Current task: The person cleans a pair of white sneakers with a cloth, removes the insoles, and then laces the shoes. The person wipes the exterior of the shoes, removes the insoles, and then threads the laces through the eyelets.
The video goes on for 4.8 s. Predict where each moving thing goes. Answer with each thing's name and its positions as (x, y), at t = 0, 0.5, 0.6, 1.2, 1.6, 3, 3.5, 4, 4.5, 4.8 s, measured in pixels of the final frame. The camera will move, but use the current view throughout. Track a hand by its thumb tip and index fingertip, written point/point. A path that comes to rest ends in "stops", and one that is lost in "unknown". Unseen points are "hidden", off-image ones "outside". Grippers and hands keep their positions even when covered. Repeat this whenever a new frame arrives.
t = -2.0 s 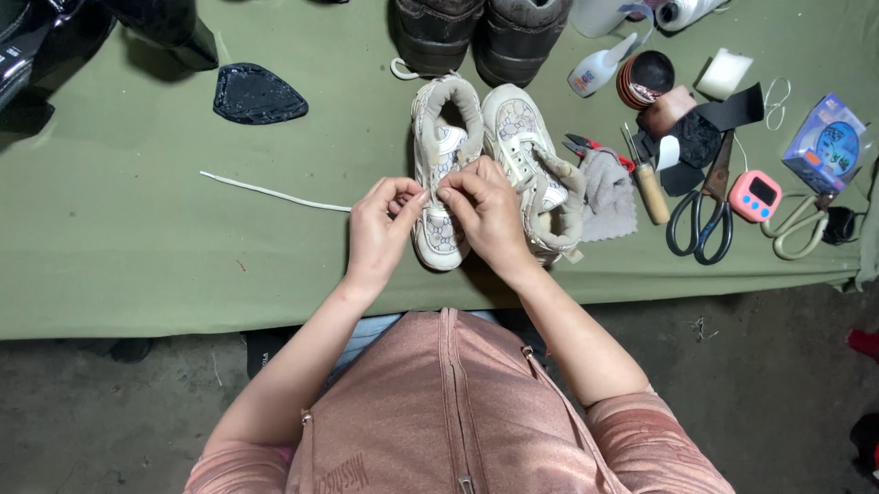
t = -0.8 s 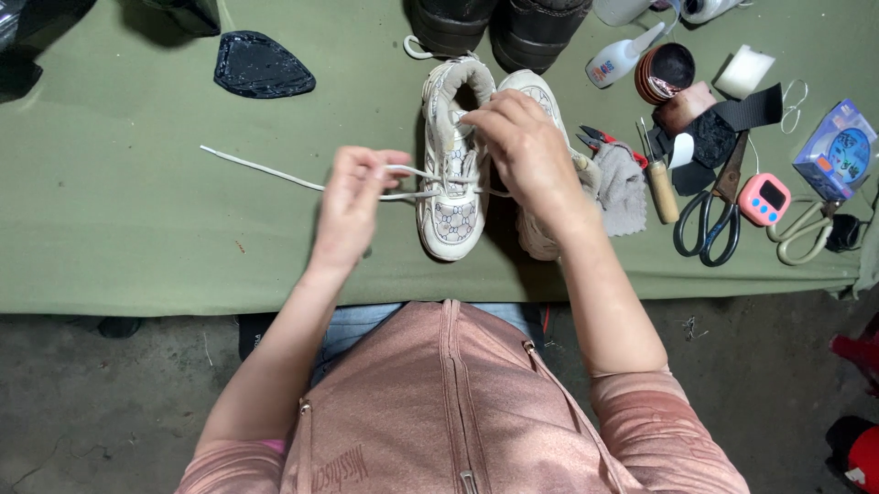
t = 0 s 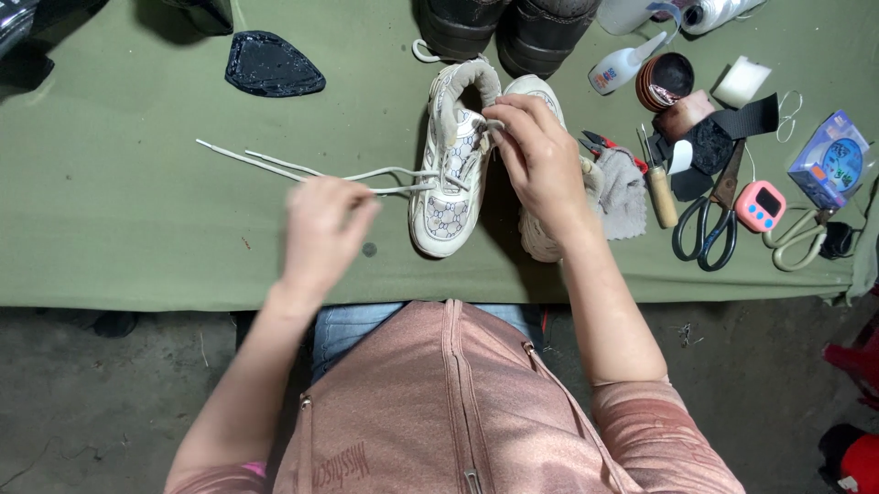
white shoelace: (374, 182) (412, 210) (402, 214) (383, 166) (382, 171) (368, 177) stops
left hand: (362, 196)/(358, 186) (399, 256)/(411, 240) (350, 260)/(390, 240) (251, 55)/(265, 20) (457, 166)/(479, 154) (458, 168)/(455, 170) (450, 161)/(448, 164) (457, 170)/(454, 171) (457, 168)/(453, 171) (462, 166)/(459, 168)
right hand: (494, 128)/(484, 116) (427, 250)/(420, 198) (434, 224)/(426, 217) (486, 179)/(493, 171) (476, 174)/(486, 182) (477, 187)/(474, 171) (467, 181)/(468, 162) (476, 171)/(469, 187) (477, 173)/(472, 187) (475, 168)/(473, 180)

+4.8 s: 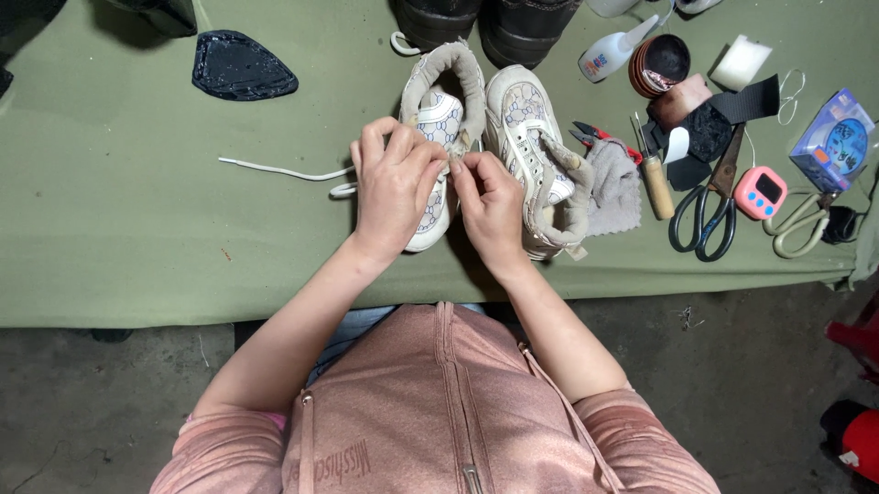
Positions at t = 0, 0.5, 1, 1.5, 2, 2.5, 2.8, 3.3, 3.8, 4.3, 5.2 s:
white patterned sneaker: (439, 147) (439, 148) (448, 152) (461, 162) (449, 165) (445, 169) (443, 167) (451, 171) (452, 168) (451, 168) (444, 151)
white shoelace: (345, 178) (344, 178) (460, 172) (456, 196) (471, 184) (443, 220) (448, 202) (441, 195) (436, 193) (433, 198) (386, 186)
left hand: (443, 162)/(440, 164) (448, 169)/(445, 166) (451, 184)/(448, 147) (416, 214)/(414, 206) (383, 199)/(377, 207) (437, 166)/(426, 170) (457, 160)/(415, 181) (431, 178)/(434, 192) (430, 176)/(431, 185) (426, 189)/(435, 178) (216, 158)/(205, 152)
right hand: (457, 164)/(456, 176) (459, 178)/(468, 178) (553, 141)/(541, 142) (623, 100)/(613, 103) (780, 93)/(768, 97) (545, 19)/(539, 57) (475, 111)/(464, 91) (464, 171)/(459, 166) (458, 175)/(455, 173) (448, 175)/(444, 177) (476, 147)/(459, 117)

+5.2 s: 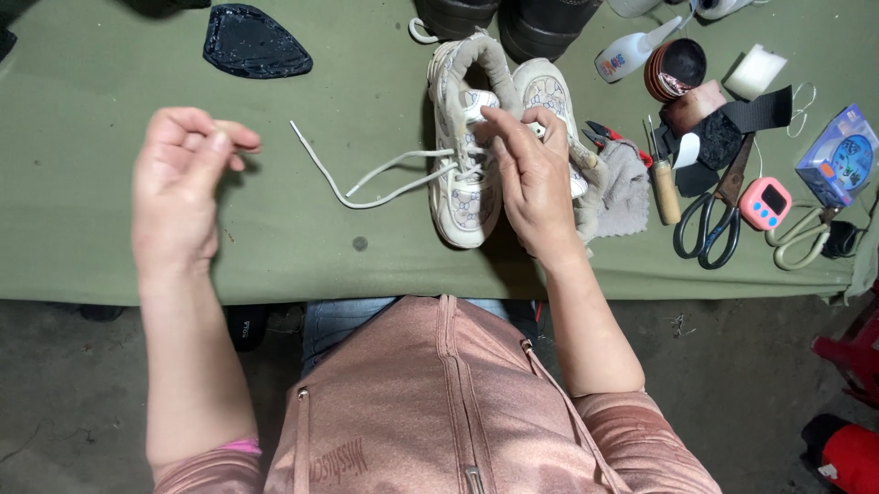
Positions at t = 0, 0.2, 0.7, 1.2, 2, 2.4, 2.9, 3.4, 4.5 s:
white patterned sneaker: (468, 143) (468, 144) (455, 147) (455, 147) (460, 151) (464, 148) (471, 149) (471, 157) (487, 106)
white shoelace: (405, 174) (405, 174) (403, 155) (411, 178) (392, 145) (466, 154) (475, 166) (475, 174) (499, 151)
left hand: (236, 136)/(226, 130) (385, 163)/(378, 117) (361, 142)/(360, 133) (401, 228)/(417, 180) (340, 111)/(372, 90) (460, 133)/(479, 109) (474, 152)/(476, 146) (470, 159)/(473, 154) (489, 142)/(496, 139)
right hand: (501, 141)/(485, 109) (508, 133)/(481, 110) (498, 135)/(488, 125) (517, 135)/(511, 110) (504, 127)/(523, 74) (499, 140)/(539, 91) (494, 161)/(524, 114) (505, 155)/(522, 106) (519, 135)/(510, 124)

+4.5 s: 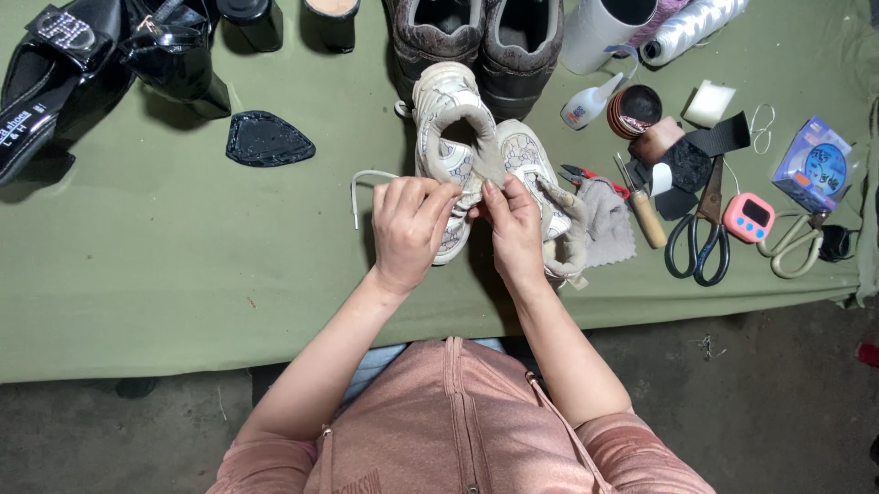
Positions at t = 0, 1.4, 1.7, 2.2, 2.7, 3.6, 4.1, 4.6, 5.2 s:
white patterned sneaker: (453, 162) (428, 171) (379, 179) (392, 160) stops
white shoelace: (460, 200) (443, 200) (412, 183) (452, 143) (409, 169) (403, 175) (390, 168) (394, 177) (401, 177)
left hand: (455, 193)/(461, 190) (440, 188)/(420, 201) (377, 180)/(367, 199) (429, 158)/(410, 143) (357, 182)/(357, 190) (343, 140)/(347, 151) (300, 129)/(303, 142) (389, 200)/(364, 165) (403, 201)/(380, 178)
right hand: (487, 183)/(479, 174) (459, 204)/(458, 205) (469, 160)/(460, 160) (612, 48)/(599, 57) (476, 99)/(472, 95) (432, 165)/(432, 160) (438, 151)/(440, 153) (418, 175)/(415, 165) (431, 164)/(430, 164)

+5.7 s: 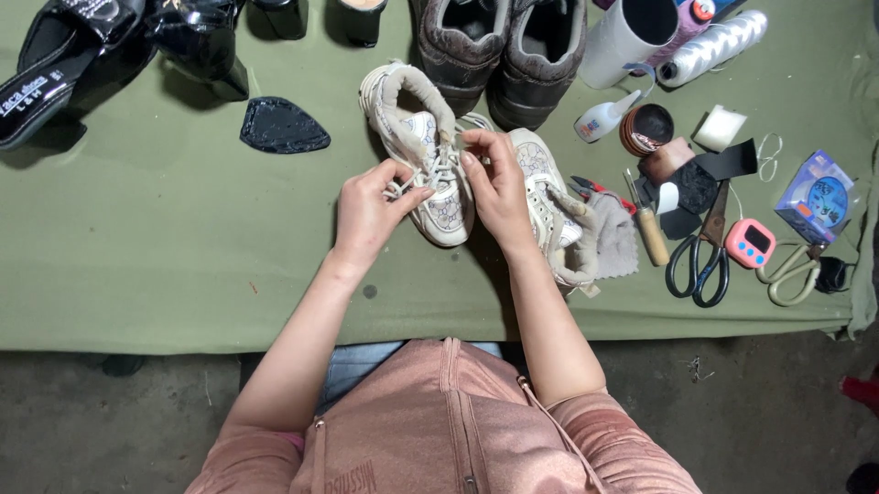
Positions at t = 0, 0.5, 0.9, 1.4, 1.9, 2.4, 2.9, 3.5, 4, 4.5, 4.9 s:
white shoelace: (433, 170) (431, 174) (432, 173) (433, 174) (433, 173) (433, 171) (432, 169) (454, 166) (427, 184) (424, 183) (418, 181)
left hand: (430, 195)/(410, 184) (427, 196)/(403, 194) (427, 197)/(405, 194) (429, 186)/(419, 182) (420, 180)/(418, 178) (409, 179)/(410, 183) (396, 187)/(383, 162) (405, 162)/(390, 143) (399, 165)/(378, 135) (405, 165)/(382, 133) (392, 167)/(382, 131)
right hand: (467, 153)/(464, 140) (473, 147)/(461, 151) (453, 171)/(453, 168) (446, 175)/(451, 171) (455, 163)/(447, 163) (473, 155)/(460, 157) (496, 142)/(511, 127) (517, 148)/(522, 108) (431, 168)/(427, 159) (421, 158)/(421, 160) (425, 156)/(421, 158)

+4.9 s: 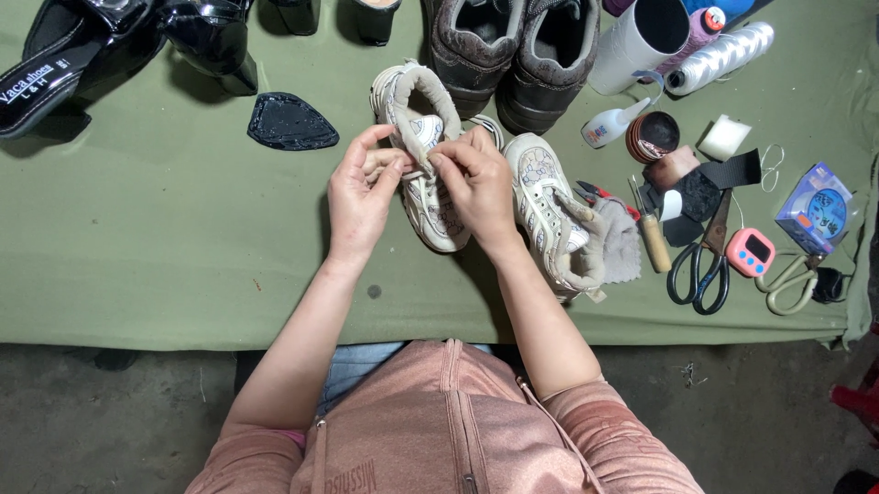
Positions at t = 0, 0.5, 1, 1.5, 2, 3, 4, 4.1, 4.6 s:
white shoelace: (427, 178) (424, 175) (427, 182) (429, 178) (428, 174) (372, 168) (399, 188) (421, 200) (450, 184)
left hand: (401, 163)/(392, 127) (415, 172)/(397, 128) (402, 162)/(387, 118) (414, 170)/(404, 116) (412, 173)/(403, 123) (229, 179)/(212, 156) (401, 165)/(408, 145) (422, 177)/(427, 151) (441, 204)/(432, 146)
right hand: (435, 153)/(431, 155) (429, 156)/(423, 160) (431, 163)/(431, 165) (437, 154)/(433, 156) (441, 144)/(429, 133) (447, 126)/(438, 131) (418, 202)/(419, 163) (418, 200)/(417, 171) (491, 172)/(479, 180)

